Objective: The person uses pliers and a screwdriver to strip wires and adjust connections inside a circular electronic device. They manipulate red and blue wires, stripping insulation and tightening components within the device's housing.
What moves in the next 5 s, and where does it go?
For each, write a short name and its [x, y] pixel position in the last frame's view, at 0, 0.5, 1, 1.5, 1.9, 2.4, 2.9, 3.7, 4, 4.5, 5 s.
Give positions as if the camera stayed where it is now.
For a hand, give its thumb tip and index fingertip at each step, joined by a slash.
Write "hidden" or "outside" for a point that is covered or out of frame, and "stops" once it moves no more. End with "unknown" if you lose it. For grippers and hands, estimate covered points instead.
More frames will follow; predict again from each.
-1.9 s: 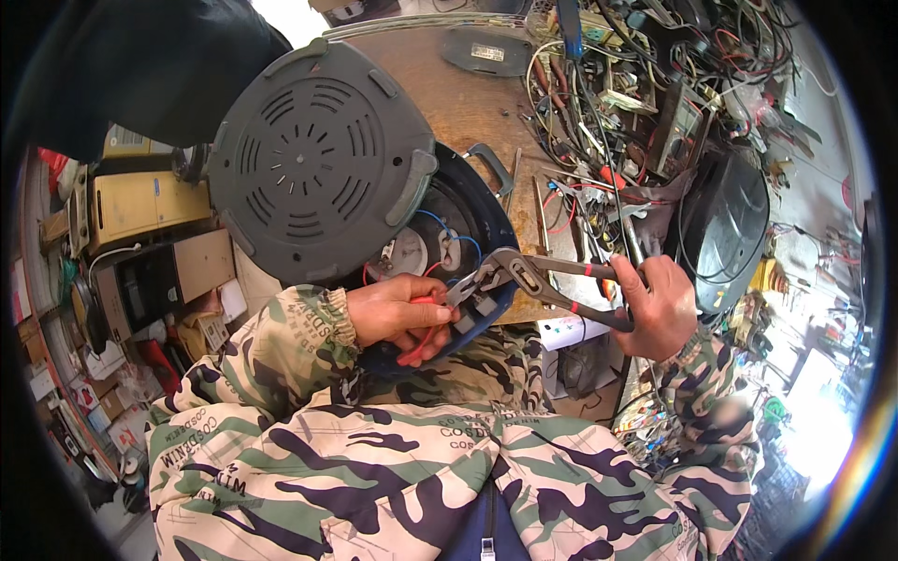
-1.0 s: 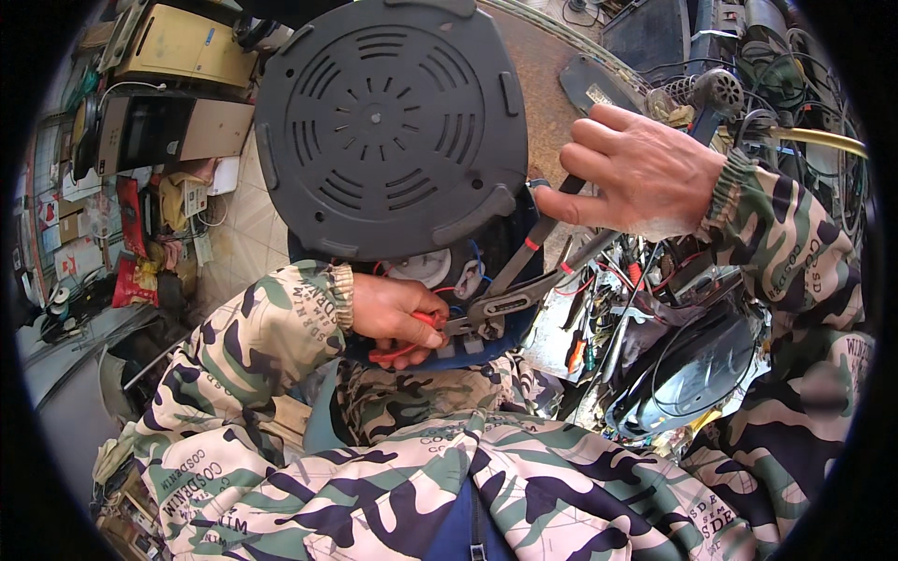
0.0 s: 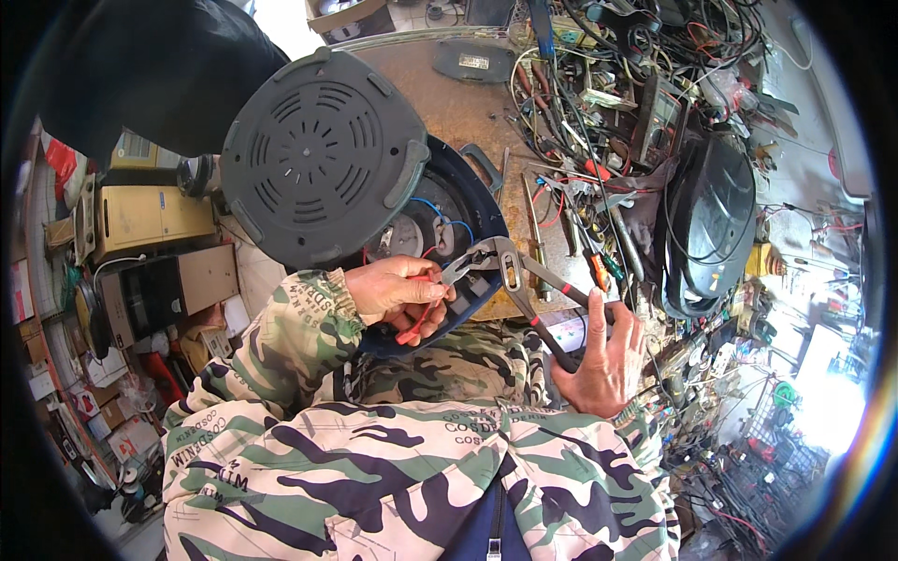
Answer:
red-handled needle-nose pliers: [438, 285] [443, 286] [425, 285] [440, 222] [462, 230] [459, 232] [469, 341] [395, 282] [399, 281] [472, 228] [472, 236]
large groove-joint pliers with black and red handles: [533, 292] [528, 301] [568, 236] [522, 225] [520, 225] [581, 299] [558, 361] [486, 318] [484, 315] [584, 259] [518, 218]
left hand: [441, 288]/[444, 296] [439, 284]/[448, 295] [422, 285]/[433, 283] [460, 249]/[450, 221] [472, 257]/[466, 240] [463, 255]/[470, 240] [482, 392]/[488, 341] [409, 300]/[403, 274] [409, 297]/[402, 274] [470, 252]/[467, 215] [489, 268]/[475, 222]
right hand: [561, 355]/[598, 288] [560, 330]/[592, 330] [583, 278]/[586, 297] [528, 271]/[532, 281] [512, 272]/[524, 284] [577, 362]/[579, 370] [543, 427]/[538, 431] [494, 413]/[454, 380] [484, 409]/[442, 363] [548, 322]/[540, 311] [506, 252]/[520, 246]

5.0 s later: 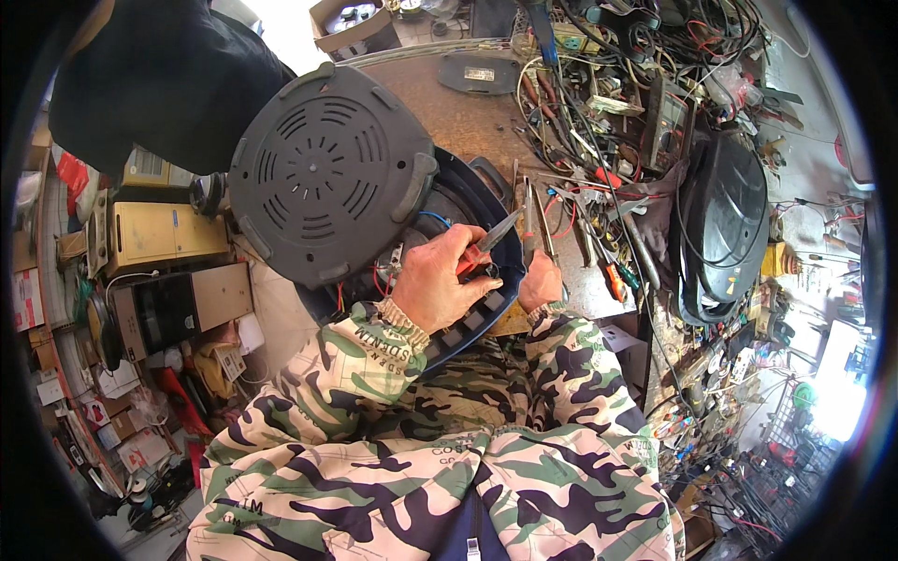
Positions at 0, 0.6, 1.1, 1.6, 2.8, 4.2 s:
red-handled needle-nose pliers: [478, 251] [471, 255] [480, 262] [474, 259] [452, 241] [473, 338]
large groove-joint pliers with black and red handles: [529, 231] [535, 227] [535, 227] [535, 227] [535, 227] [562, 256]
left hand: [497, 283]/[481, 237] [488, 280]/[478, 238] [488, 280]/[485, 241] [494, 281]/[481, 242] [465, 251]/[467, 234] [473, 358]/[493, 336]
right hand: [518, 268]/[532, 261] [495, 310]/[514, 264] [496, 310]/[515, 264] [495, 313]/[514, 265] [523, 305]/[532, 296] [552, 311]/[538, 297]

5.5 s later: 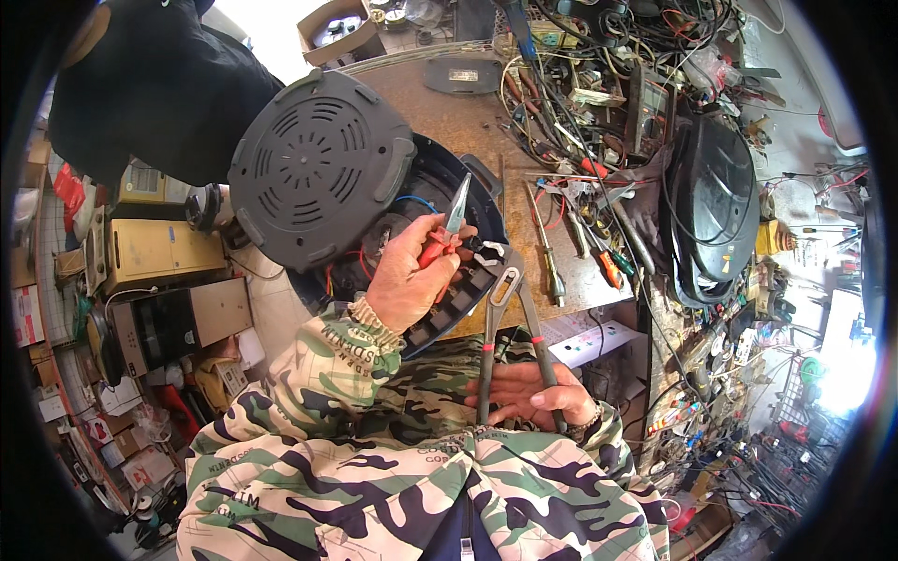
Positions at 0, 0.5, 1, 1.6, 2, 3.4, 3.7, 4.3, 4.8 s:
red-handled needle-nose pliers: [448, 238] [450, 241] [459, 245] stops
large groove-joint pliers with black and red handles: [509, 317] [501, 322] [494, 325] [488, 325] [492, 327] [481, 318] [483, 319] [493, 320] [514, 311]
left hand: [454, 257]/[459, 225] [460, 261]/[464, 230] [483, 281]/[473, 237] [486, 280]/[473, 240] [488, 274]/[473, 240] [484, 272]/[470, 247] [486, 274]/[471, 247] [486, 280]/[474, 242] [485, 276]/[479, 240]
right hand: [537, 399]/[484, 371] [514, 413]/[457, 372] [498, 431]/[443, 377] [498, 421]/[434, 375] [498, 421]/[443, 373] [483, 409]/[424, 368] [483, 404]/[418, 376] [486, 385]/[445, 390] [530, 364]/[492, 388]

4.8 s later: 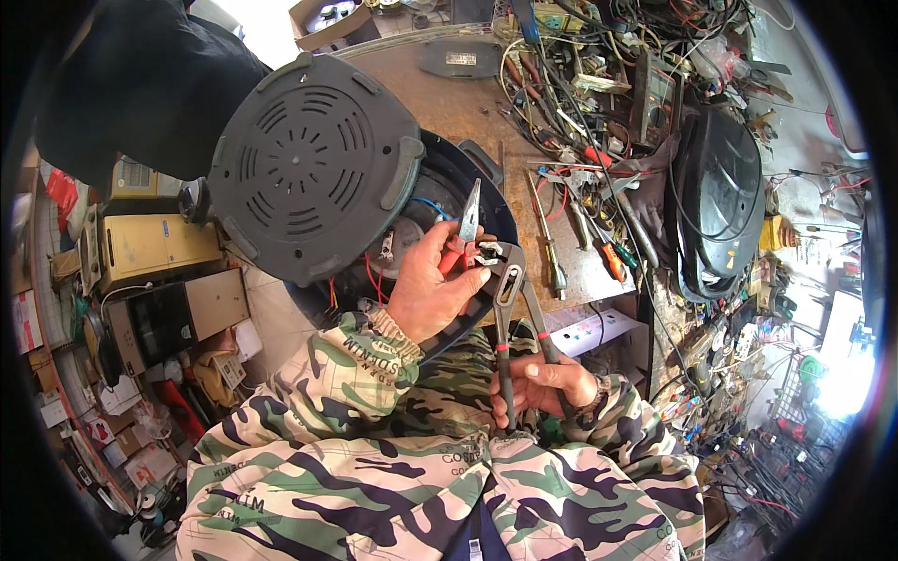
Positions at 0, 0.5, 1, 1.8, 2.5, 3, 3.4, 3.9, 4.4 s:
red-handled needle-nose pliers: [463, 244] [458, 238] [407, 269] [454, 282] [443, 280] [437, 268] [439, 261] [436, 267] [443, 274]
large groove-joint pliers with black and red handles: [516, 311] [516, 306] [518, 286] [535, 290] [527, 300] [523, 301] [520, 301] [525, 304] [561, 265]
left hand: [486, 273]/[480, 235] [477, 267]/[470, 233] [408, 274]/[427, 247] [444, 297]/[465, 284] [432, 304]/[433, 260] [417, 298]/[433, 242] [424, 284]/[432, 242] [420, 273]/[424, 249] [423, 276]/[423, 254]
right hand: [533, 365]/[493, 388] [536, 363]/[493, 388] [549, 341]/[499, 372] [571, 339]/[524, 372] [558, 353]/[513, 380] [549, 357]/[504, 380] [546, 358]/[501, 380] [554, 358]/[518, 377] [614, 277]/[620, 310]

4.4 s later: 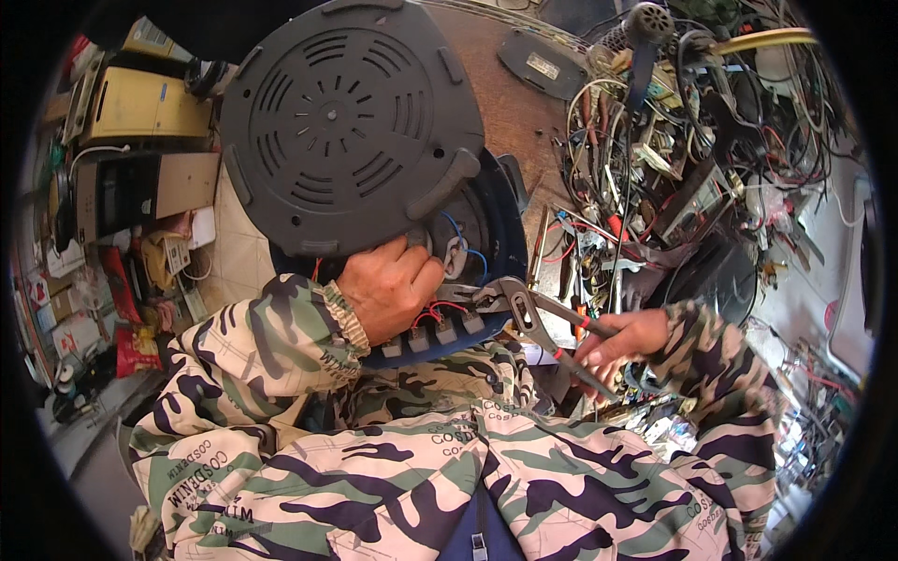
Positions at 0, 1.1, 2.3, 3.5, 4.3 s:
large groove-joint pliers with black and red handles: [547, 323] [486, 346] [486, 347] [549, 286] [497, 349]
right hand: [587, 359]/[576, 381] [487, 415]/[437, 391] [472, 406]/[439, 399] [620, 287]/[629, 299] [499, 426]/[470, 376]

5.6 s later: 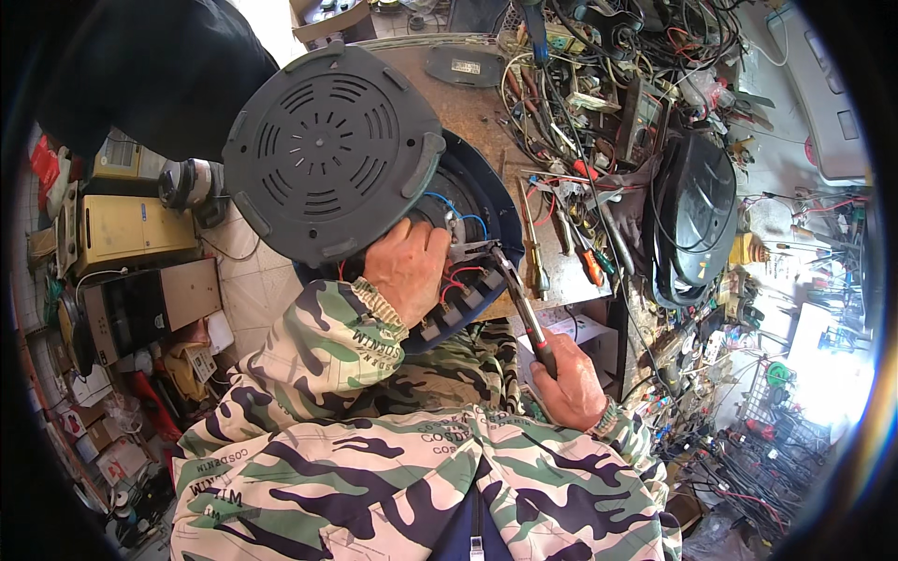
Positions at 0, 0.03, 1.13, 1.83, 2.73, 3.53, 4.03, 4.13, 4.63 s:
large groove-joint pliers with black and red handles: [522, 306] [522, 306] [549, 303] [557, 291] [538, 266] [498, 316] [540, 317] [538, 318] [504, 321]
left hand: [430, 264]/[437, 248] [430, 264]/[437, 248] [435, 263]/[440, 248] [443, 261]/[442, 254] [448, 261]/[445, 252] [432, 259]/[429, 254] [431, 264]/[432, 250] [433, 263]/[431, 252] [418, 269]/[429, 242]
right hand: [535, 370]/[536, 330] [532, 370]/[535, 332] [560, 380]/[530, 352] [588, 355]/[563, 345] [606, 272]/[617, 264] [540, 368]/[560, 344] [553, 395]/[529, 361] [554, 392]/[520, 361] [518, 392]/[482, 358]

